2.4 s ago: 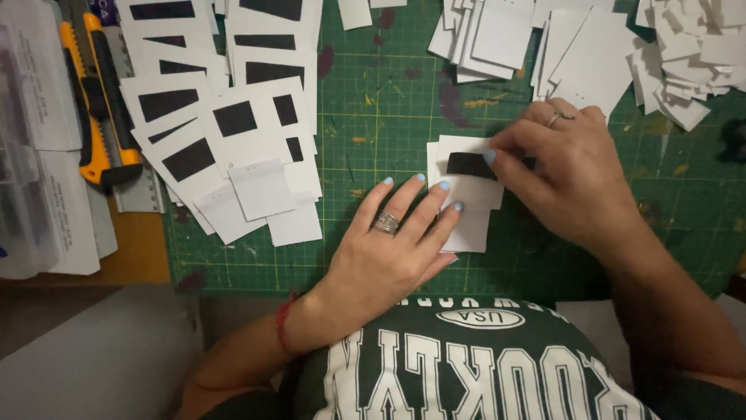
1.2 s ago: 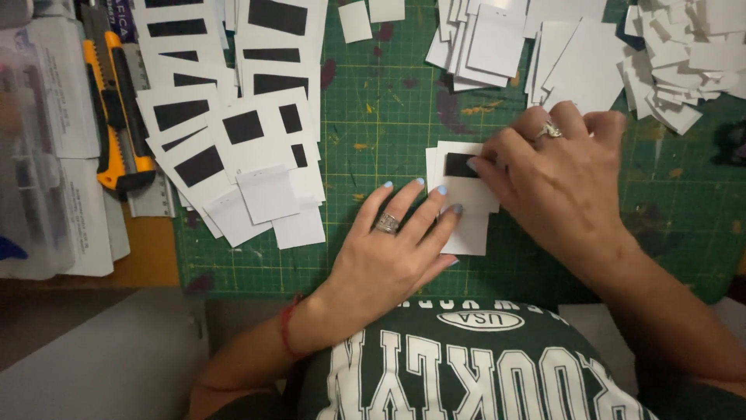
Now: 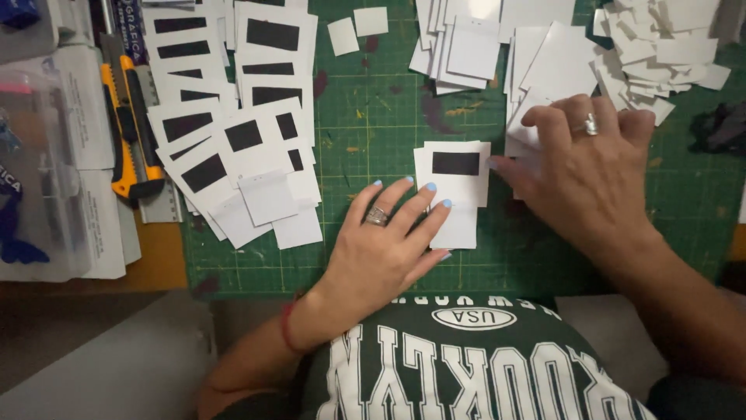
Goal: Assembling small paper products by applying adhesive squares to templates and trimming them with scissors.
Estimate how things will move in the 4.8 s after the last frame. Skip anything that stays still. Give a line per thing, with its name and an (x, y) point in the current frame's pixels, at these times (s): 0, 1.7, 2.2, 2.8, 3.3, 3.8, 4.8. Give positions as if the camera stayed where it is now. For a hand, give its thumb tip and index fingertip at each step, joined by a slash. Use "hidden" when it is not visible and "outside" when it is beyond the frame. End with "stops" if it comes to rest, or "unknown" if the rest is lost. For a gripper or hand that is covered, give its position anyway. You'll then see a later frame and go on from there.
red-handled scissors: hidden hidden hidden outside (680, 179) (554, 168) (489, 171)

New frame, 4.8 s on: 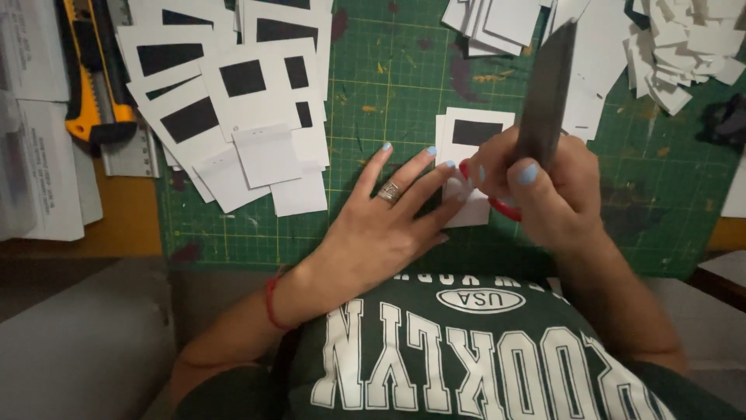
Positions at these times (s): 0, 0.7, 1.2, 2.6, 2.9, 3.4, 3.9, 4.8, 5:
red-handled scissors: (533, 146) (532, 152) (550, 139) (548, 159) (522, 171) (497, 189) (491, 152) (486, 150) (495, 130)
left hand: (445, 232)/(461, 188) (447, 225)/(456, 192) (444, 228)/(456, 189) (443, 227)/(454, 200) (455, 214)/(453, 182) (491, 195)/(475, 183) (490, 186)/(485, 163) (483, 188)/(494, 166) (475, 182)/(484, 161)
right hand: (517, 163)/(480, 179) (518, 168)/(487, 186) (534, 151)/(507, 167) (544, 169)/(503, 179) (503, 190)/(484, 200) (487, 211)/(486, 168) (473, 185)/(496, 153) (466, 185)/(488, 155) (482, 169)/(498, 145)

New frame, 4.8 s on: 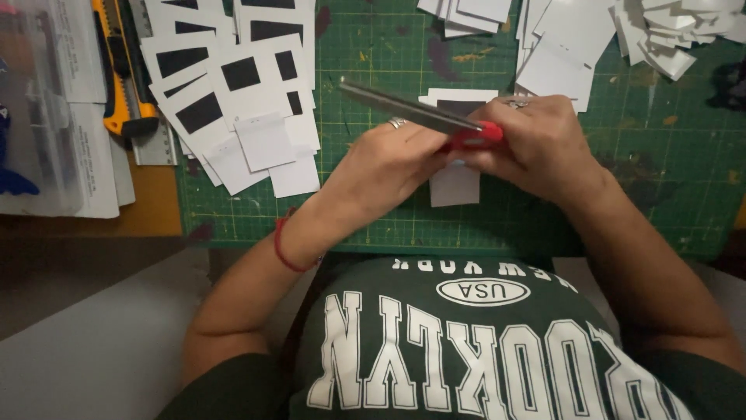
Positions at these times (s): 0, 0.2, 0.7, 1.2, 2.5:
red-handled scissors: (466, 127) (473, 106) (478, 80) (470, 93) (446, 125)
left hand: (456, 160)/(464, 137) (453, 156)/(459, 135) (439, 175)/(438, 127) (436, 173)/(432, 134) (443, 148)/(445, 137)
right hand: (449, 162)/(470, 132) (461, 144)/(479, 121) (459, 130)/(486, 109) (450, 137)/(483, 113) (436, 146)/(465, 129)

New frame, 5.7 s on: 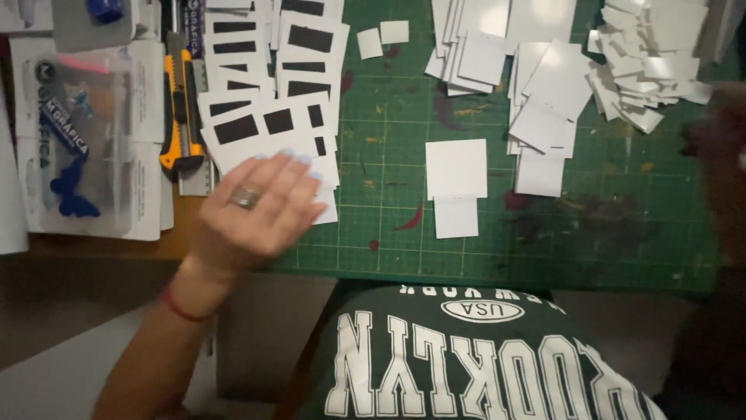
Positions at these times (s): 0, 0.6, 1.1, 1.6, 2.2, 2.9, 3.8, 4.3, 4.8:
small black adhesive square: (394, 31) (388, 37) (388, 38) (488, 117) (464, 116) (476, 107) (474, 112) stops
small white backing paper: (394, 31) (388, 37) (388, 38) (488, 117) (463, 113) (476, 102) (475, 107) stops
left hand: (325, 198)/(313, 174) (452, 223)/(419, 227) (436, 218)/(421, 212) (463, 139)/(474, 97) (452, 131)/(466, 109) (461, 146)/(472, 105) (459, 154)/(474, 110) (461, 152)/(479, 113) (463, 151)/(481, 111)
right hand: (667, 116)/(675, 88) (394, 34)/(399, 21) (396, 35)/(396, 36) (513, 103)/(523, 96) (473, 115)/(482, 108) (479, 115)/(476, 107) (476, 120)/(473, 107) (484, 116)/(477, 106) (483, 125)/(479, 105)

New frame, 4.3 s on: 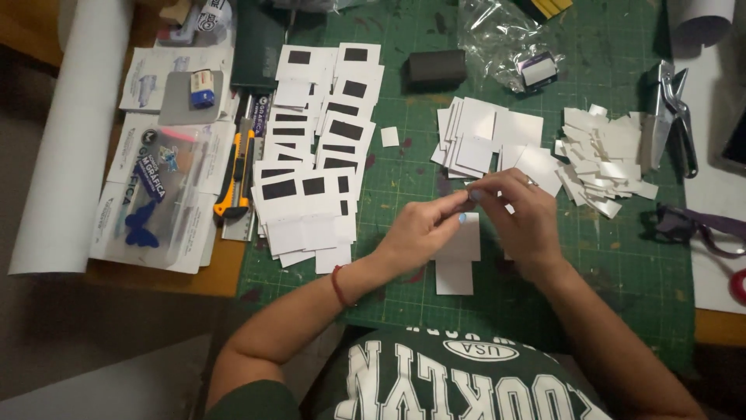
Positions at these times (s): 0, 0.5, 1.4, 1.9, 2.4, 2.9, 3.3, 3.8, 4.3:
small black adhesive square: (471, 190) (471, 188) (478, 189) (472, 186) (470, 186) (467, 204) (465, 202) (461, 226) (485, 210)
small white backing paper: (471, 187) (472, 185) (478, 186) (472, 182) (473, 184) (470, 201) (625, 159) hidden hidden
left hand: (459, 218)/(473, 191) (461, 217)/(475, 189) (465, 224)/(478, 195) (456, 220)/(470, 188) (455, 221)/(472, 189) (458, 214)/(470, 201) (449, 204)/(454, 204) (447, 224)/(447, 244) (445, 267)/(442, 239)
right hand: (477, 193)/(471, 185) (476, 199)/(473, 184) (486, 194)/(476, 184) (481, 199)/(474, 185) (478, 198)/(473, 186) (471, 215)/(466, 205) (633, 156)/(636, 167) (480, 232)/(478, 233) (501, 207)/(503, 205)

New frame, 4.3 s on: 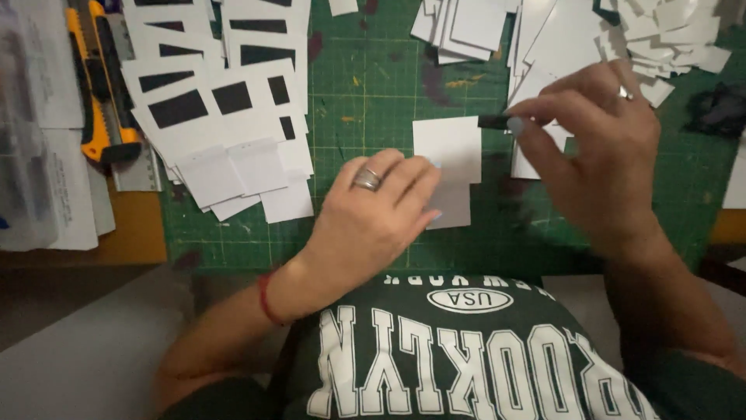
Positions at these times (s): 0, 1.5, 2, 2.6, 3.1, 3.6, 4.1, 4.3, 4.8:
white paper card with small stapled pad: (449, 170) (449, 170) (449, 170) (449, 170) (449, 170) (449, 170) (449, 170) (448, 171) (430, 173)
small black adhesive square: (495, 121) (441, 139) (441, 139) (440, 138) (440, 138) (444, 140) (444, 140) (444, 139) (421, 141)
left hand: (437, 208)/(433, 173) (435, 216)/(438, 187) (435, 215)/(438, 185) (435, 210)/(434, 191) (434, 212)/(436, 187) (434, 209)/(437, 188) (439, 228)/(434, 176) (439, 229)/(435, 185) (422, 216)/(417, 210)
right hand: (518, 115)/(523, 112) (460, 132)/(461, 137) (459, 134)/(463, 137) (451, 126)/(469, 147) (440, 119)/(503, 109) (450, 120)/(505, 109) (511, 156)/(521, 156) (512, 161)/(519, 157) (508, 174)/(506, 162)

